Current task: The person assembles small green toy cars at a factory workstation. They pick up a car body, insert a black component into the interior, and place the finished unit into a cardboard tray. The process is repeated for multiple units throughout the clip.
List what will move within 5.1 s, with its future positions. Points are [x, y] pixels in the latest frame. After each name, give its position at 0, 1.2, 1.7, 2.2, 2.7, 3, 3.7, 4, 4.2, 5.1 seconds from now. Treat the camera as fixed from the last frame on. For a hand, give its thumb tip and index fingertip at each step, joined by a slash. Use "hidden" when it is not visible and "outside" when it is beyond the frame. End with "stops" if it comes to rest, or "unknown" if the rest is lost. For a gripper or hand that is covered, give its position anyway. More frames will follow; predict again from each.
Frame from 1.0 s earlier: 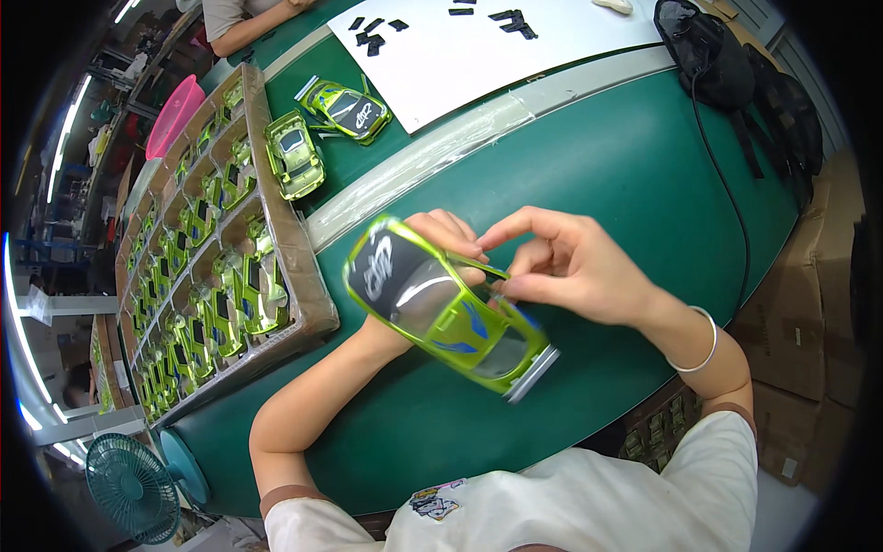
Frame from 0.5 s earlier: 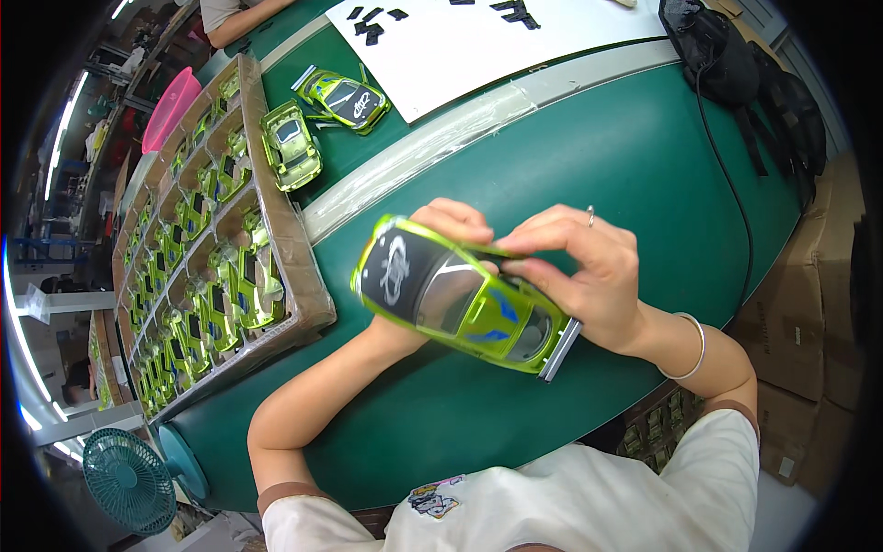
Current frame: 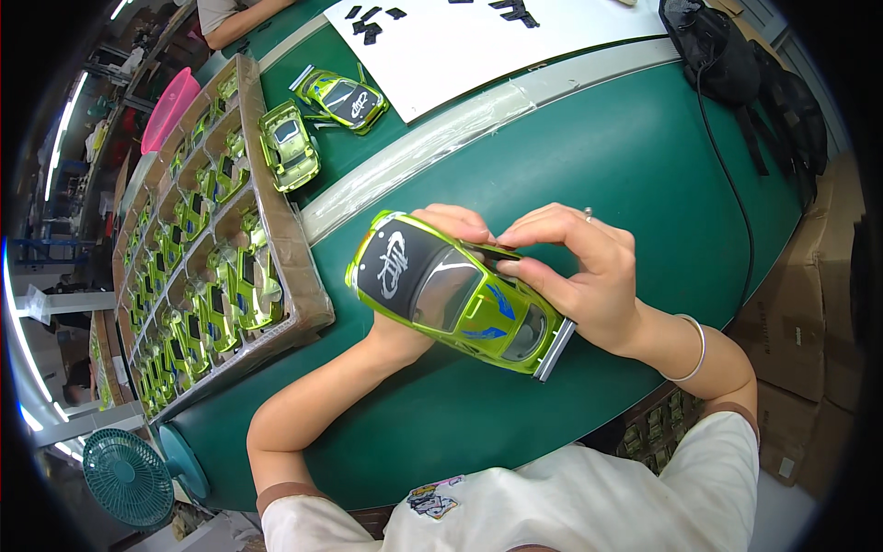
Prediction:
green toy car body: [457, 294] [449, 277] [543, 212] [530, 193] [549, 227] [521, 263] [517, 285] [514, 303] [518, 291] [529, 267]
small black plastic component: [396, 12] [396, 12] [396, 12] [405, 23] [515, 252] [515, 300] [527, 318] [529, 333] [532, 324] hidden
left hand: [485, 273]/[477, 232] [473, 243]/[471, 207] [412, 58]/[405, 46] [391, 25]/[395, 20] [482, 248]/[482, 228] [497, 312]/[505, 282] [491, 312]/[514, 297] [486, 331]/[515, 319] [485, 327]/[520, 312] [481, 300]/[495, 212]
right hand: [504, 259]/[513, 243] [505, 255]/[514, 235] [587, 204]/[514, 179] [521, 235]/[529, 159] [513, 271]/[560, 179] [511, 297]/[536, 240] [506, 318]/[521, 271] [504, 338]/[516, 285] [508, 323]/[517, 257] [596, 186]/[510, 165]

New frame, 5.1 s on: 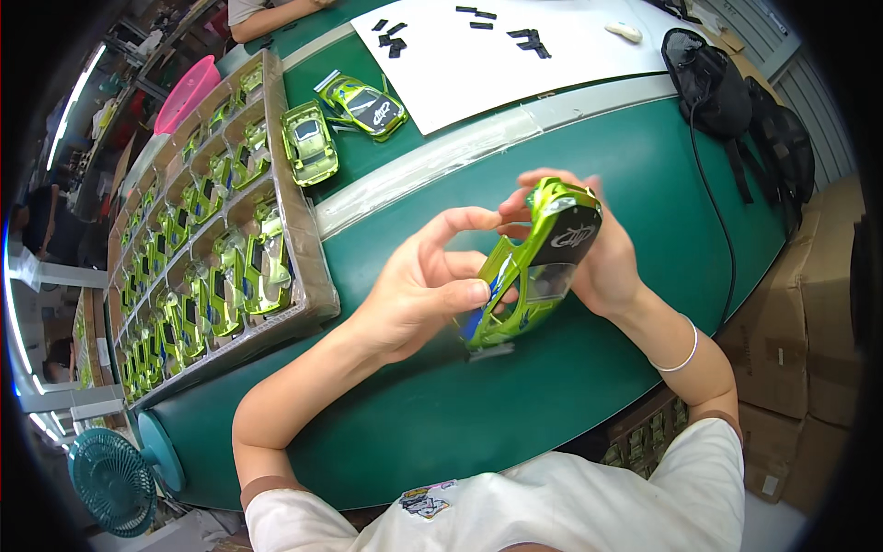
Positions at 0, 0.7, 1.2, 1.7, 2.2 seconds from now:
green toy car body: [531, 266] [556, 298] [562, 304] [569, 308] [562, 294]
left hand: [489, 290]/[502, 218] [519, 373]/[526, 257] [534, 355]/[517, 269] stops
right hand: [594, 196]/[518, 177] [553, 279]/[557, 256] [512, 301]/[533, 270] [523, 312]/[538, 273] [532, 292]/[535, 264]

